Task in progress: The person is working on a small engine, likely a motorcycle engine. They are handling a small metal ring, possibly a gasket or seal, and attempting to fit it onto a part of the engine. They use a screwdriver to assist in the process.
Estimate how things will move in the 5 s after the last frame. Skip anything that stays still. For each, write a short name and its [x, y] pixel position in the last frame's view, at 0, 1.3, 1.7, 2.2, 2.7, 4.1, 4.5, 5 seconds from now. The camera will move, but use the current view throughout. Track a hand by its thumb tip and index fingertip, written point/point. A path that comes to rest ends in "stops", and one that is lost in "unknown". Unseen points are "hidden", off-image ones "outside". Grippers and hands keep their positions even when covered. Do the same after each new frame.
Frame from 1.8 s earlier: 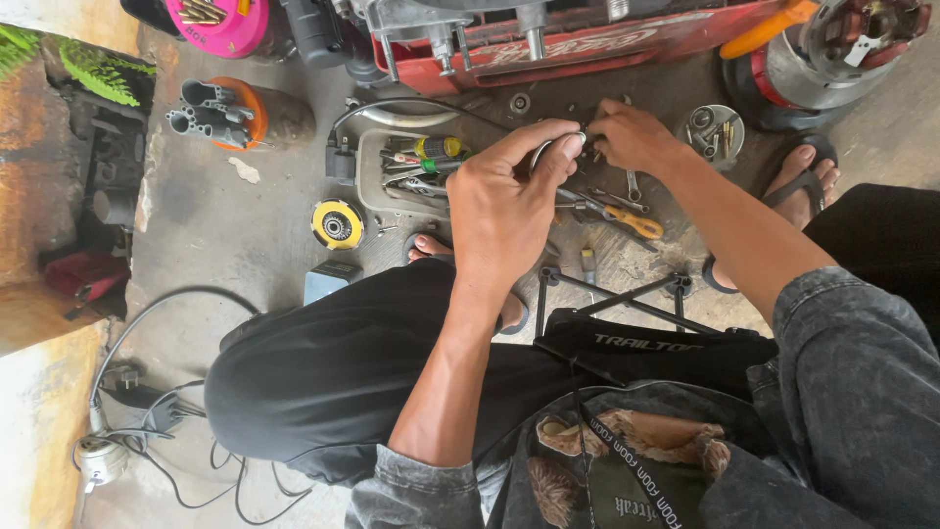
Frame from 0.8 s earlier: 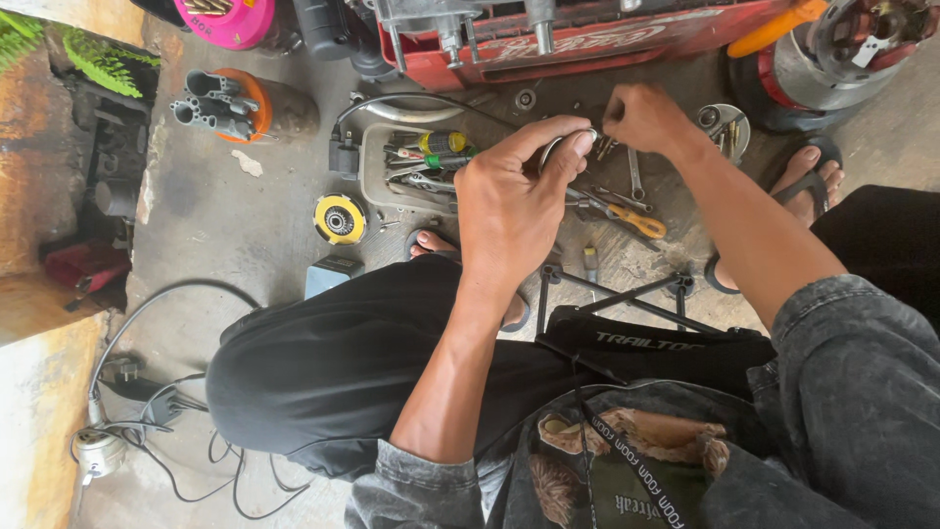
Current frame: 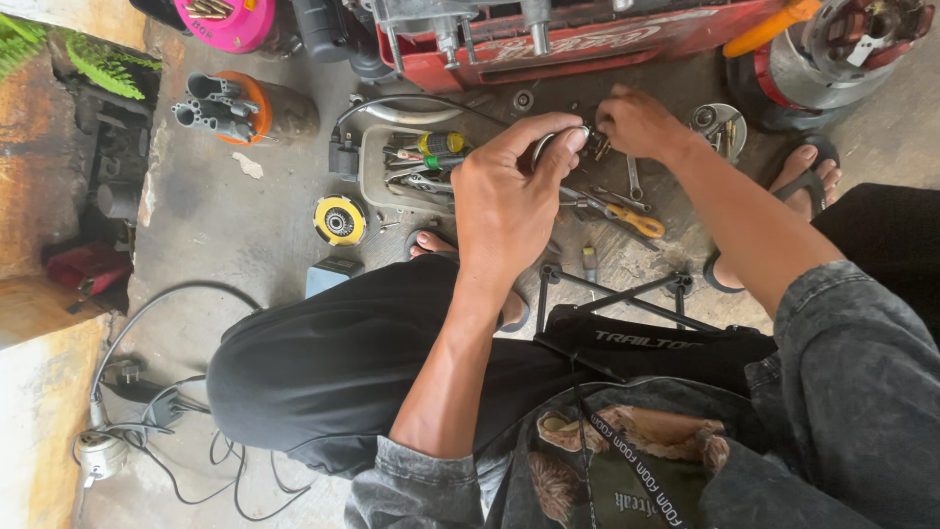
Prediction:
round metal cap: [546, 148] [553, 172] [539, 162] [541, 147] [541, 154] [548, 166] stops
small metal washer: [583, 131] [597, 153] [582, 141] [586, 126] [588, 133] [601, 138] [595, 131] [604, 135]
left hand: [580, 136]/[582, 125] [587, 154]/[592, 145] [573, 146]/[576, 137] [577, 131]/[579, 123] [578, 136]/[580, 127] [589, 147]/[591, 133] stops
right hand: [601, 124]/[601, 127] [620, 159]/[622, 169] [612, 122]/[616, 118] [603, 130]/[607, 131] [615, 121]/[612, 122] [656, 150]/[637, 126] [653, 153]/[630, 129] [645, 159]/[622, 134]

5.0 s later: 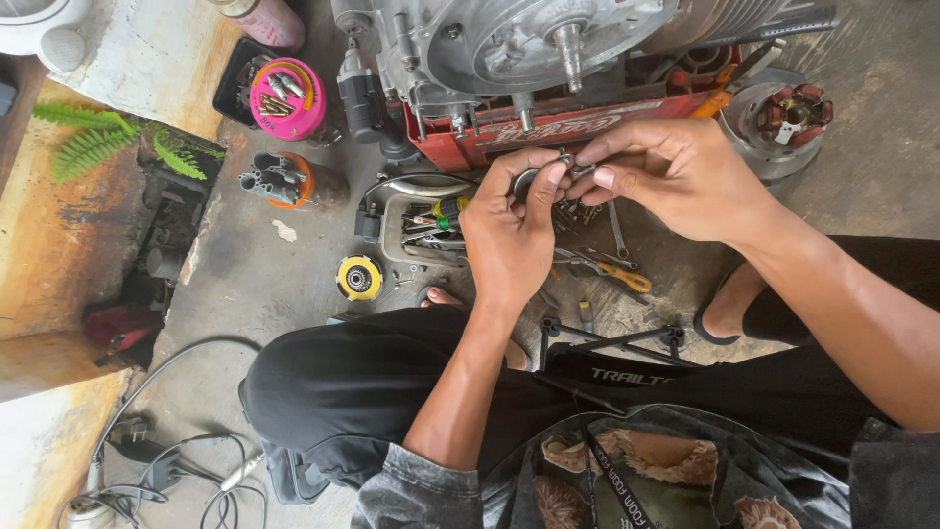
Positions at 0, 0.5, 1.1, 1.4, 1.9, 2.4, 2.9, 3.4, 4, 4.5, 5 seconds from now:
round metal cap: [527, 184] [532, 186] [536, 188] [535, 189] [531, 190] [528, 186] [497, 175] stops
small metal washer: [566, 160] [572, 162] [570, 163] [566, 164] [560, 162] [559, 156] [524, 142] [530, 141] stops
small metal nut: [583, 170] [585, 167] hidden hidden hidden [569, 169] [581, 80] [582, 55] [585, 51] hidden hidden
left hand: [554, 168]/[554, 159] [561, 170]/[558, 160] [560, 168]/[561, 161] [559, 166]/[560, 162] [554, 165]/[555, 162] [551, 163]/[549, 151] [518, 152]/[517, 142] [524, 150]/[523, 142] stops
right hand: [597, 178]/[581, 163] [595, 170]/[586, 163] [586, 150]/[584, 167] [585, 144]/[585, 167] [581, 156]/[579, 157] [574, 171]/[580, 152] [575, 87]/[589, 68] [580, 63]/[581, 52] [583, 50]/[575, 67] [584, 46]/[568, 57] [584, 46]/[562, 54]

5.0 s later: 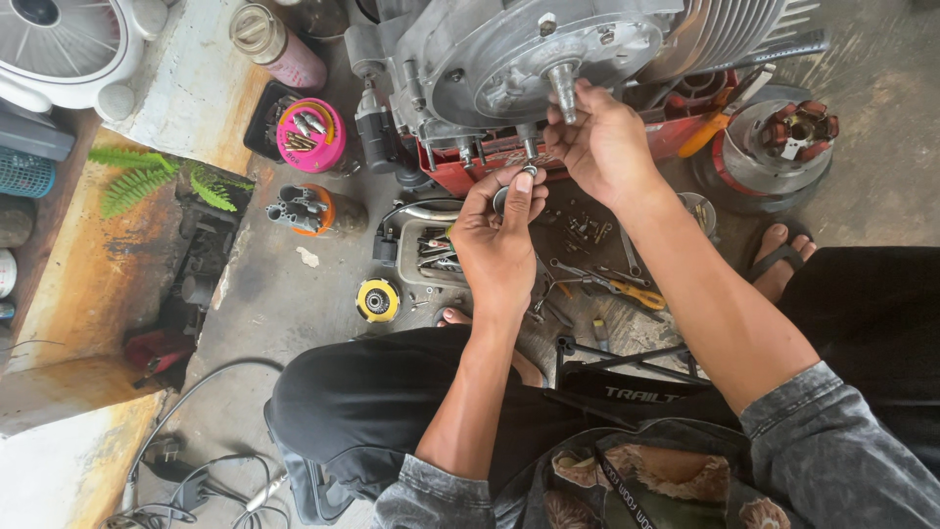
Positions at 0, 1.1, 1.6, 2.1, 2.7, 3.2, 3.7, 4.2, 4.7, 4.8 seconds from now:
round metal cap: [502, 200] [470, 196] [431, 185] [438, 186] [440, 187] [440, 189] [444, 188] [445, 188] [449, 185] [455, 184]
small metal washer: [530, 170] [505, 153] [513, 90] [508, 84] hidden hidden hidden hidden hidden hidden
small metal nut: hidden [507, 150] [513, 90] [508, 86] stops
left hand: [521, 179]/[523, 171] [487, 169]/[490, 150] [425, 177]/[429, 148] [435, 175]/[438, 149] [436, 175]/[440, 149] [436, 178]/[441, 150] [440, 177]/[444, 151] [442, 178]/[445, 151] [449, 174]/[444, 150] [455, 174]/[448, 151]
right hand: [578, 82]/[558, 89] [515, 158]/[513, 143] [515, 105]/[523, 90] [509, 100]/[518, 82] [514, 88]/[511, 92] [513, 87]/[509, 89] [510, 86]/[508, 87] [509, 84]/[503, 92] [510, 82]/[487, 92] [507, 85]/[489, 95]

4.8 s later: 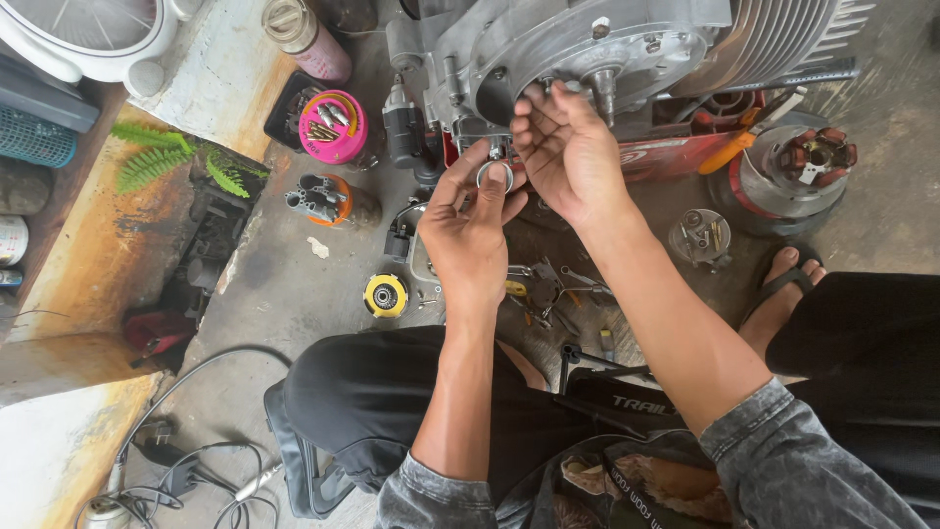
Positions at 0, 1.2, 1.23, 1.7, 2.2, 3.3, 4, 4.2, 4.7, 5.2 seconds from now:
round metal cap: [495, 178] [581, 196] [580, 194] [569, 200] [553, 181] [594, 203] [658, 238] [658, 239] [661, 232] [668, 234]
dark rubber seal ring: hidden hidden hidden hidden [610, 239] [655, 227] [666, 236] stops
left hand: [498, 168]/[489, 146] [582, 196]/[573, 161] [581, 196]/[576, 160] [564, 195]/[572, 176] [542, 181]/[548, 156] [582, 209]/[588, 181] [641, 246]/[655, 216] [640, 247]/[655, 218] [654, 255]/[658, 214] [662, 259]/[664, 215]
right hand: [551, 86]/[531, 95] [598, 186]/[587, 181] [600, 186]/[589, 179] [634, 165]/[615, 215] [603, 242]/[605, 240] [667, 226]/[658, 230] [709, 264]/[682, 246] [687, 256]/[685, 246] [684, 257]/[677, 234] [683, 250]/[682, 210]

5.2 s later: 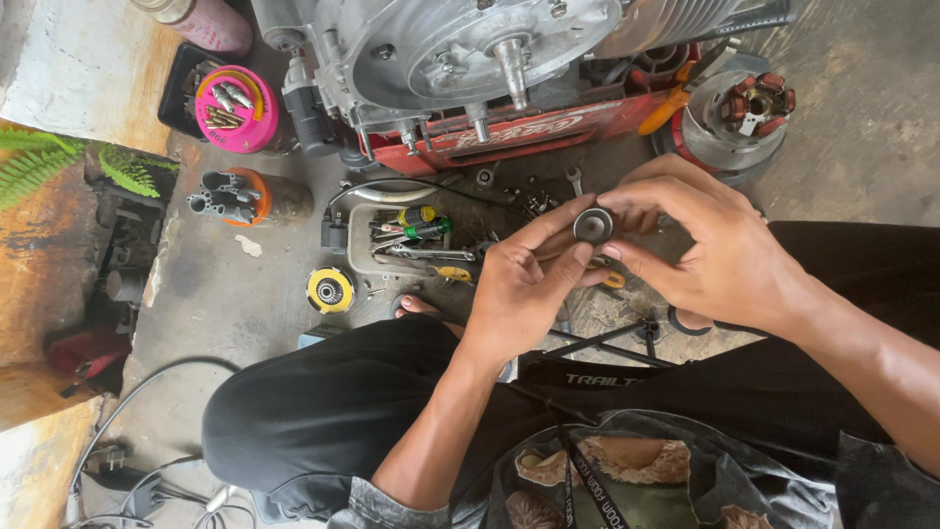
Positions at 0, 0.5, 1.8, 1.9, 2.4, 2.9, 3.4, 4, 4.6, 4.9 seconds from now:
round metal cap: [592, 226] [592, 230] [595, 232] [594, 229] [587, 226] [589, 234] [588, 238] [589, 238] [526, 206] [517, 209]
yellow-handled screwdriver: [611, 278] [611, 278] [611, 278] [611, 278] [611, 278] [611, 278] [611, 278] [611, 278] [611, 278] [579, 275]
dark rubber seal ring: [592, 226] [592, 230] [595, 230] [594, 227] [587, 225] [589, 231] [588, 235] [558, 221] [526, 206] [517, 209]
left hand: [588, 254]/[590, 200] [580, 246]/[590, 203] [584, 244]/[587, 224] [587, 243]/[589, 217] [576, 233]/[575, 213] [580, 239]/[582, 236] [578, 235]/[582, 233] [579, 240]/[584, 237] [511, 204]/[522, 193] [502, 206]/[512, 186]
right hand: [608, 245]/[603, 201] [608, 243]/[599, 209] [611, 229]/[614, 217] [610, 231]/[618, 222] [598, 243]/[608, 230] [603, 242]/[610, 242] [601, 243]/[609, 240] [600, 243]/[606, 249] [583, 269]/[591, 266] [592, 276]/[598, 267]

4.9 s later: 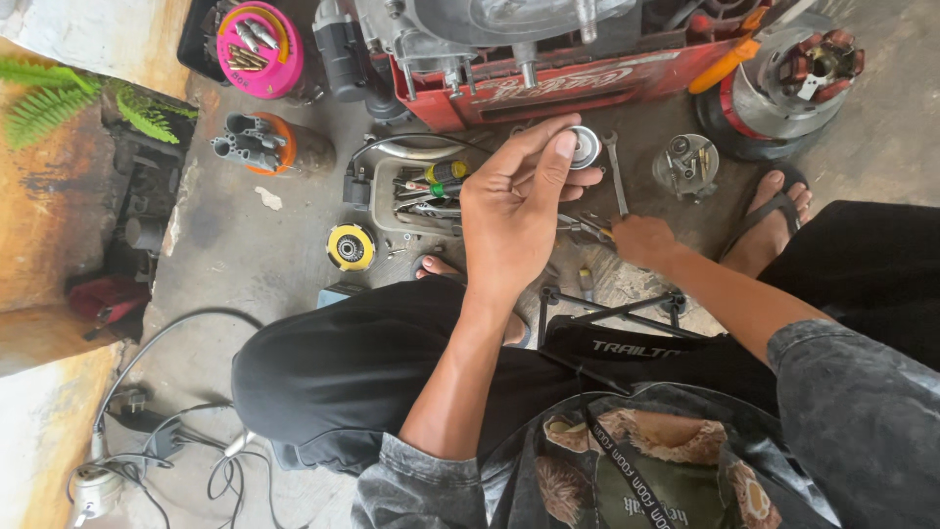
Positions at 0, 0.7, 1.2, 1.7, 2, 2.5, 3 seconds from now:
round metal cap: [580, 147] [619, 88] [592, 70] outside outside outside outside
dark rubber seal ring: [580, 147] [619, 88] [592, 70] outside outside outside outside
left hand: [565, 142]/[575, 122] [603, 82]/[608, 98] [572, 70]/[572, 85] outside outside outside outside
right hand: [619, 245]/[626, 237] [847, 139]/[857, 65] unknown

